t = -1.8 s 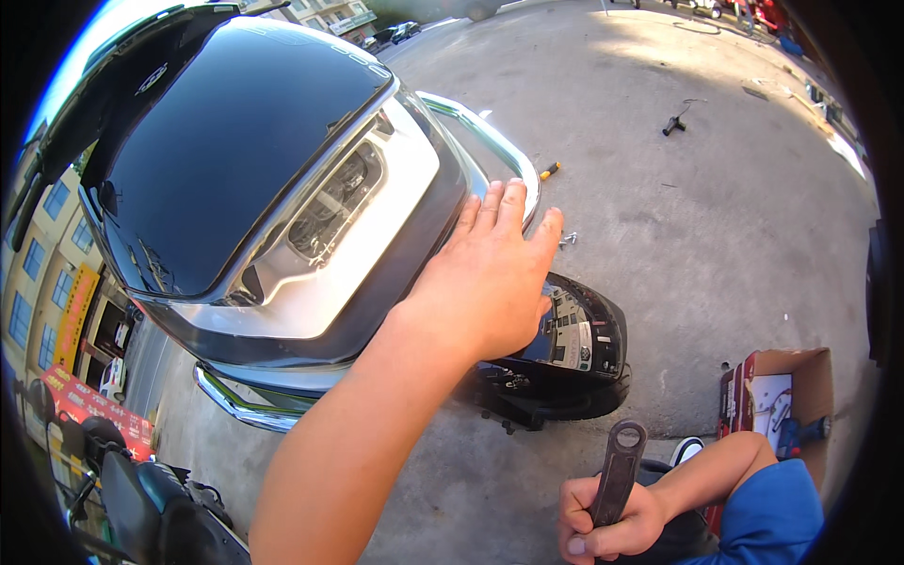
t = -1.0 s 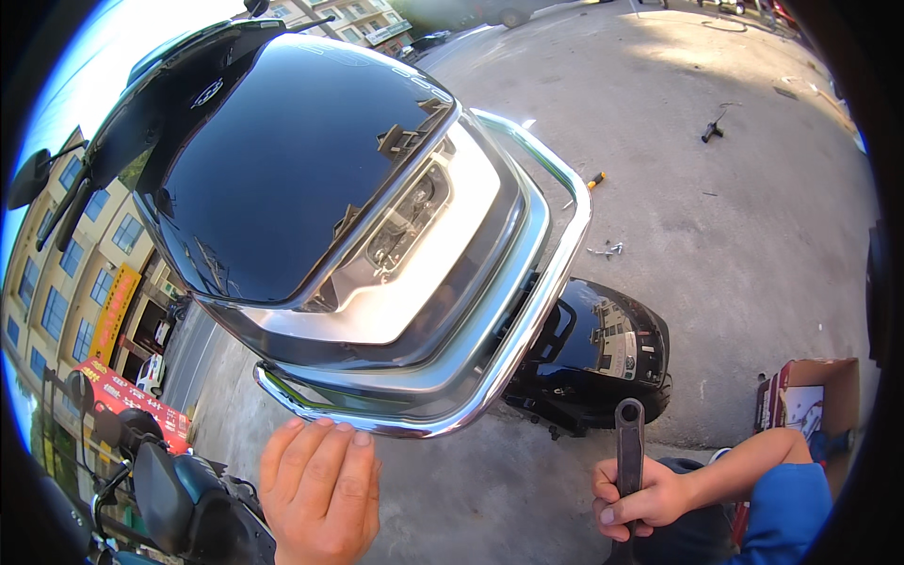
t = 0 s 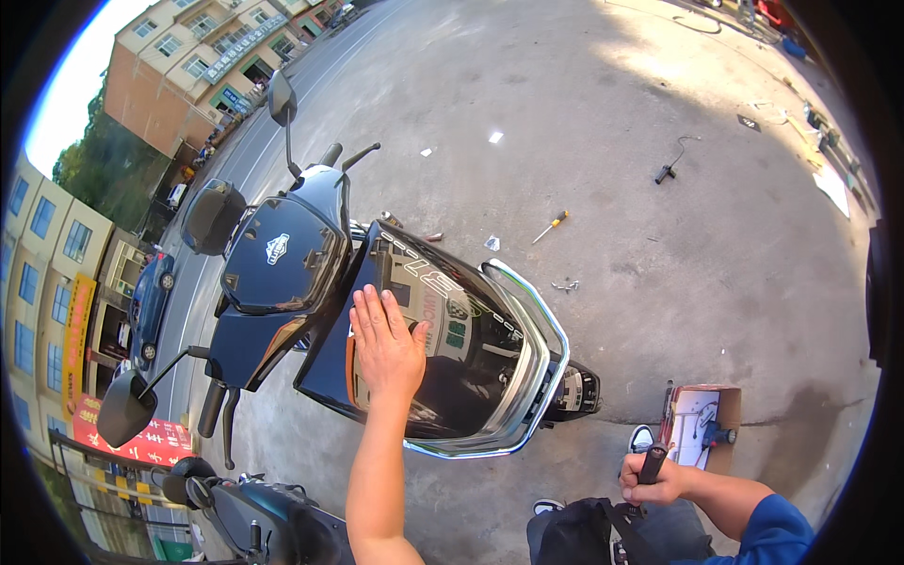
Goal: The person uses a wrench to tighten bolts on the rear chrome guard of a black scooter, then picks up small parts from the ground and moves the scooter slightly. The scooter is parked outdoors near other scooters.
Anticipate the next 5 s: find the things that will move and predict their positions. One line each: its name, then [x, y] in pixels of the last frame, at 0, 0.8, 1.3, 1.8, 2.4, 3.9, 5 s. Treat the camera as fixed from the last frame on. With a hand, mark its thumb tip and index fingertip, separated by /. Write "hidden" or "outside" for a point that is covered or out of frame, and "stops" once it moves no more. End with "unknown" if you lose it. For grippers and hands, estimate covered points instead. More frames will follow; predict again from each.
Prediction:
black adjustable wrench: [643, 483] [828, 263] [687, 129] [642, 92] [546, 59] [371, 113] [363, 288]
left hand: [423, 322]/[386, 291] [535, 369]/[523, 341] [567, 361]/[567, 356] [371, 197]/[330, 170] [347, 205]/[325, 193] [353, 147]/[354, 151] [333, 169]/[352, 176]
right hand: [624, 498]/[634, 487] [757, 352]/[754, 342] [701, 219]/[702, 223] [676, 164]/[677, 170] [596, 111]/[600, 116] [406, 122]/[408, 119] [419, 295]/[420, 304]

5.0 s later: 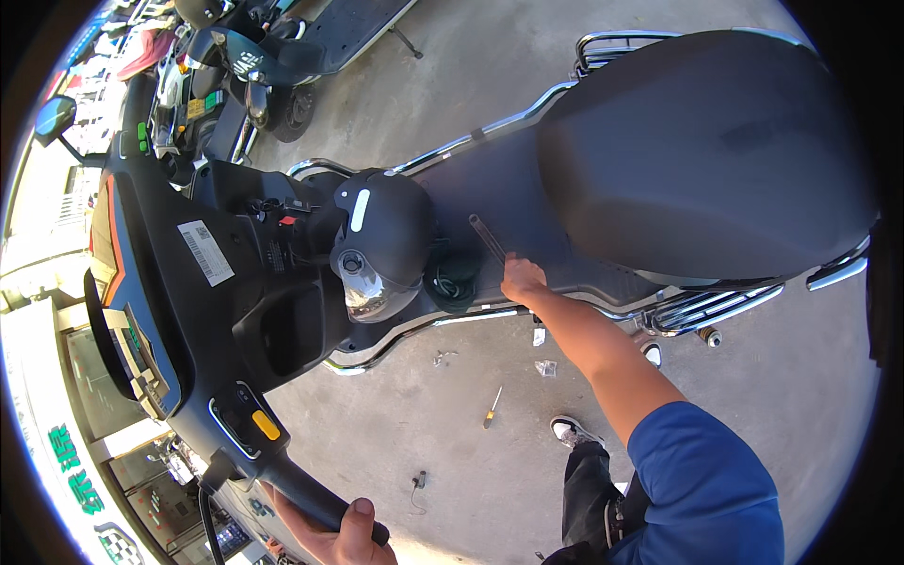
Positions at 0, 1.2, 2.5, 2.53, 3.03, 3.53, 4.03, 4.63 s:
black adjustable wrench: [496, 249] [525, 349] hidden hidden hidden hidden hidden hidden
spray can: [710, 336] [710, 336] [624, 494] [625, 494] [614, 489] [541, 460] [500, 439] [488, 443]
small clear plastic parts bag: [547, 369] [547, 369] [547, 369] [547, 369] [538, 374] [460, 338] [454, 340] [439, 338]
left hand: [357, 506]/[283, 469] [477, 493]/[455, 469] [596, 490]/[576, 478] [594, 492]/[574, 478] [551, 501]/[538, 486] [502, 476]/[490, 458] [488, 445]/[470, 438] [488, 444]/[474, 440]
right hand: [512, 276]/[513, 264] [584, 504]/[587, 492] [552, 392]/[556, 371] [551, 384]/[553, 364] [541, 380]/[538, 376] [463, 346]/[463, 337] [456, 345]/[453, 339] [441, 345]/[443, 341]

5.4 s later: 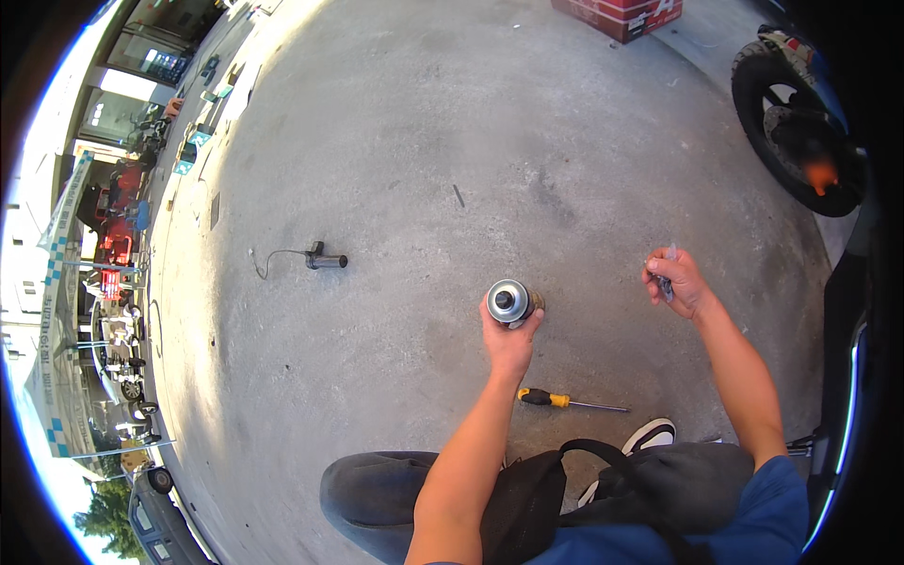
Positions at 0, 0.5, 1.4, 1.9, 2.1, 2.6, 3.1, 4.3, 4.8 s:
small clear plastic parts bag: [665, 275] [614, 312] [541, 408] [541, 405] [560, 387] [568, 382] [568, 378] [594, 372] [579, 518]
bunch of silver bolts: [660, 269] [660, 269] [648, 263] [668, 266] [636, 322] [575, 367] [575, 357] [601, 356] hidden
small black clip: [653, 287] [653, 287] [653, 287] [653, 287] [653, 287] [653, 287] [644, 290] [613, 338] hidden
left hand: [540, 315]/[504, 292] [541, 340]/[535, 340] [552, 377]/[547, 391] [550, 368]/[548, 382] [565, 348]/[575, 356] [570, 345]/[586, 351] [569, 362]/[590, 335] [600, 344]/[617, 341] [607, 440]/[618, 453]
right hand: [649, 262]/[649, 267] [593, 323]/[596, 325] [643, 272]/[651, 254] [661, 269]/[659, 264] [634, 326]/[631, 322] [597, 361]/[587, 342] [646, 293]/[646, 287] [614, 343]/[621, 340] [622, 477]/[629, 441]

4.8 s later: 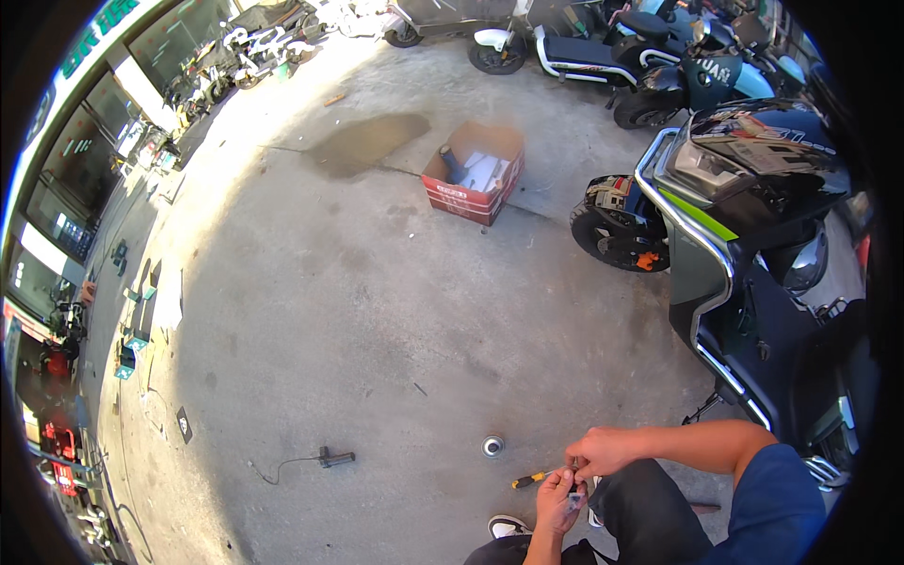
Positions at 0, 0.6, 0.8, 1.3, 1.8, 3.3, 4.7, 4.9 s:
small clear plastic parts bag: [573, 501] outside outside [508, 371] [473, 220] hidden hidden hidden
left hand: [565, 471]/[574, 474] outside [521, 542]/[524, 537] [504, 305]/[499, 314] [469, 172]/[479, 179] unknown
right hand: [577, 478]/[573, 466] outside [570, 551]/[565, 508] [542, 259]/[540, 270] [572, 218]/[573, 244] outside unknown

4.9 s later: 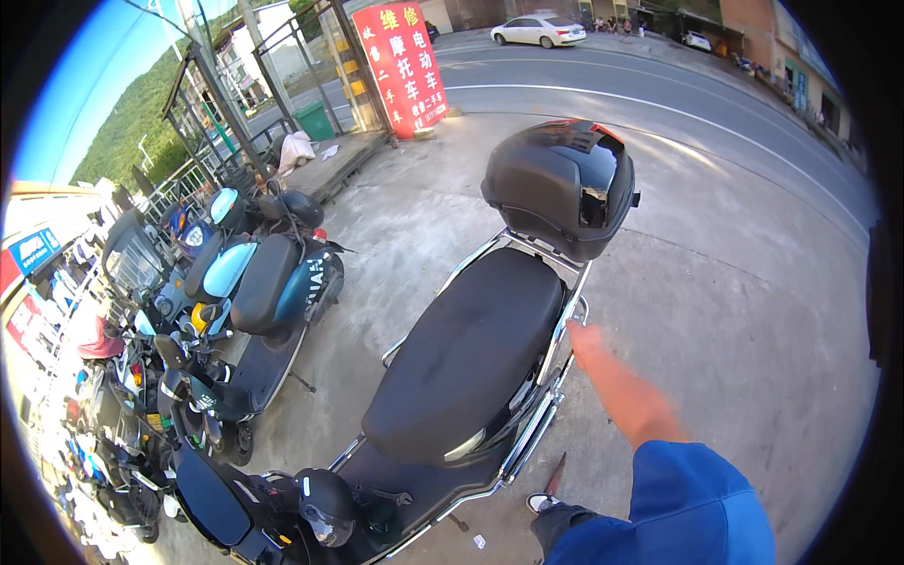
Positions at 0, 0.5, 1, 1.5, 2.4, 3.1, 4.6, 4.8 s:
black scooter with chrome guards and top box: [410, 445] [413, 454] [420, 459] [414, 466] [415, 462] [409, 454] [408, 461] [407, 461]
right hand: [567, 325]/[577, 334] [567, 313]/[564, 328] [581, 305]/[575, 329] [576, 296]/[574, 311] [571, 315]/[567, 321] stops

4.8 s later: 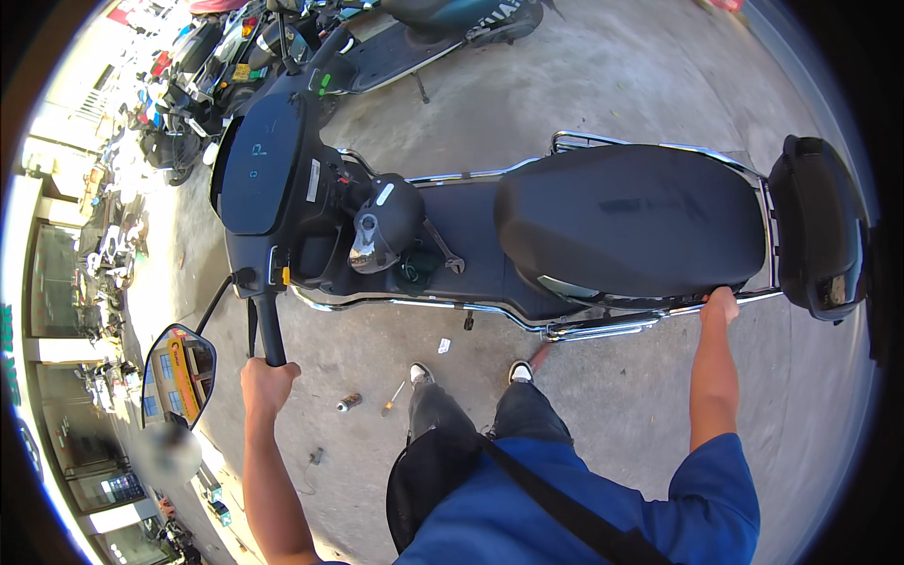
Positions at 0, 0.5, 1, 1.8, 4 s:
black scooter with chrome guards and top box: [492, 240] [496, 240] [499, 244] [496, 221] [424, 161]
left hand: [291, 371]/[278, 382] [289, 370]/[277, 380] [286, 369]/[276, 378] [278, 381]/[266, 390] [355, 380]/[358, 390]
right hand: [723, 294]/[718, 293] [724, 294]/[717, 293] [725, 294]/[717, 294] [725, 298]/[719, 301] [414, 58]/[371, 45]

